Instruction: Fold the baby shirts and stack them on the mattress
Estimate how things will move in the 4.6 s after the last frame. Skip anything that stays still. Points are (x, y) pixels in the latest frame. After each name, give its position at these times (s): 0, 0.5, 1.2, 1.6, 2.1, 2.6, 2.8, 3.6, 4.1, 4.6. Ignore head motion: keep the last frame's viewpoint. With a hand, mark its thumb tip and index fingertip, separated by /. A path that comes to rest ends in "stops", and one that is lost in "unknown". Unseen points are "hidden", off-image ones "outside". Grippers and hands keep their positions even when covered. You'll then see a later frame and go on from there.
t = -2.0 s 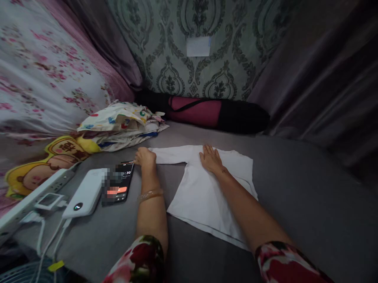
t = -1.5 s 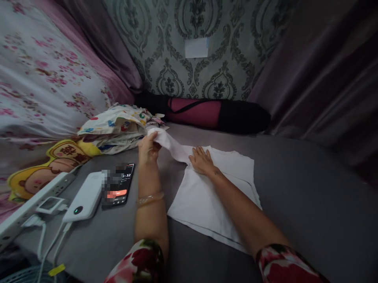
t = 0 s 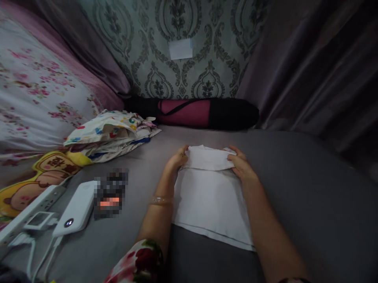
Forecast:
left hand: (186, 159)/(190, 148) (188, 163)/(190, 150) (203, 163)/(208, 154) (202, 160)/(201, 153) (202, 161)/(194, 151) (207, 156)/(202, 148) (212, 157)/(208, 148) (204, 156)/(201, 148) (199, 157)/(198, 149) (207, 164)/(207, 154)
right hand: (226, 157)/(227, 146) (232, 159)/(228, 148) (205, 166)/(203, 154) (206, 164)/(206, 155) (221, 164)/(228, 156) (221, 159)/(227, 152) (219, 157)/(225, 150) (224, 159)/(222, 151) (228, 160)/(225, 151) (223, 167)/(218, 158)

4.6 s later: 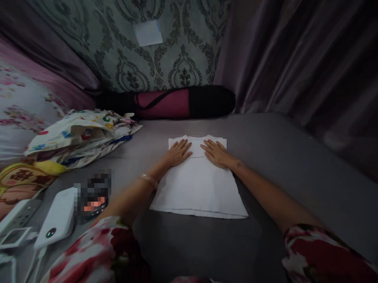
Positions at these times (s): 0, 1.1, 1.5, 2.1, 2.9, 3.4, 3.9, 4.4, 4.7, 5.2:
white baby shirt: (198, 178) (197, 176) (198, 178) (197, 178) (197, 158) (197, 151) stops
left hand: (191, 153)/(190, 143) (176, 194)/(180, 176) (159, 214)/(165, 196) (152, 209)/(162, 206) (160, 152)/(162, 151) (167, 142)/(169, 138) (169, 143)/(170, 139) (169, 140)/(167, 140) (189, 146)/(189, 139) (195, 150)/(193, 142)
right hand: (206, 153)/(201, 145) (218, 196)/(210, 180) (241, 221)/(229, 206) (247, 217)/(235, 212) (236, 152)/(233, 150) (228, 143)/(225, 138) (228, 142)/(224, 139) (228, 139)/(231, 138) (205, 144)/(206, 135) (195, 151)/(194, 142)

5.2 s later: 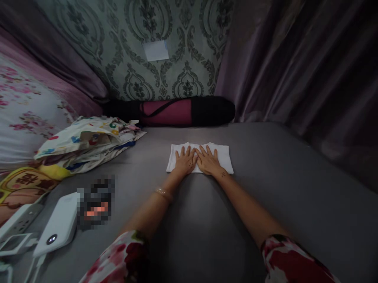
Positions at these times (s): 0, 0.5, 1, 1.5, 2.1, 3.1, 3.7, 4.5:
left hand: (197, 157)/(194, 149) (197, 154)/(195, 149) (191, 155)/(185, 148) (183, 153)/(178, 148) (198, 155)/(196, 148) (182, 153)/(176, 148) (192, 164)/(183, 155) (183, 158)/(181, 151)
right hand: (197, 158)/(196, 149) (199, 156)/(197, 149) (210, 154)/(214, 147) (218, 153)/(221, 147) (204, 155)/(204, 148) (216, 153)/(221, 147) (212, 161)/(215, 152) (191, 156)/(195, 148)

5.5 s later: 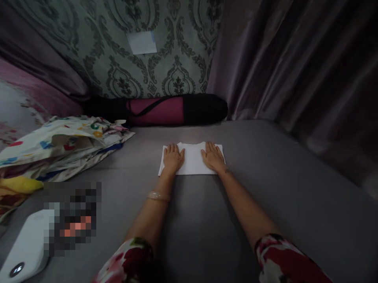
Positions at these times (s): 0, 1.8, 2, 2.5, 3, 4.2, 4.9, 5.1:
white baby shirt: (193, 159) (198, 136) (199, 143) (199, 166) stops
left hand: (183, 150)/(176, 146) (166, 129)/(167, 127) (170, 141)/(171, 142) (174, 155)/(175, 155) (191, 156)/(195, 150) (194, 159)/(193, 152) (183, 157)/(177, 151) (181, 157)/(175, 151)
right hand: (203, 151)/(207, 144) (229, 130)/(226, 127) (226, 141)/(225, 141) (223, 155)/(221, 155) (199, 158)/(198, 149) (199, 161)/(198, 152) (214, 156)/(216, 149) (215, 157)/(217, 150)

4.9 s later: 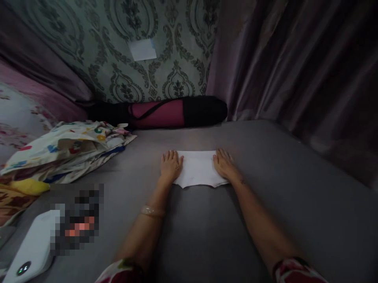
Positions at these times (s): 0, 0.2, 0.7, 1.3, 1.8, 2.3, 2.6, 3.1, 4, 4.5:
left hand: (183, 158)/(177, 152) (182, 158)/(175, 153) (194, 167)/(186, 158) (186, 165)/(182, 158) (175, 165)/(176, 158) (158, 162)/(160, 155) (159, 159)/(161, 153) (179, 162)/(180, 154) (171, 162)/(167, 158) (172, 166)/(167, 169)
right hand: (214, 157)/(216, 150) (215, 157)/(217, 151) (202, 164)/(205, 154) (191, 166)/(194, 156) (184, 160)/(189, 152) (172, 160)/(176, 151) (166, 163)/(169, 153) (194, 159)/(196, 151) (227, 161)/(225, 157) (226, 167)/(226, 165)

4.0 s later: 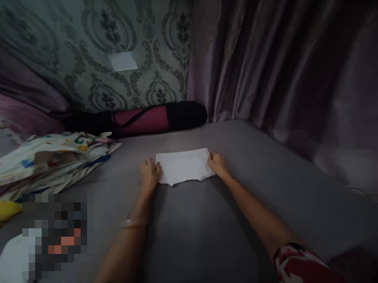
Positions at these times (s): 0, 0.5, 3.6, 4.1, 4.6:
white baby shirt: (184, 166) (181, 166) hidden (261, 166) (261, 166)
left hand: (159, 163)/(155, 160) (161, 167)/(155, 170) unknown

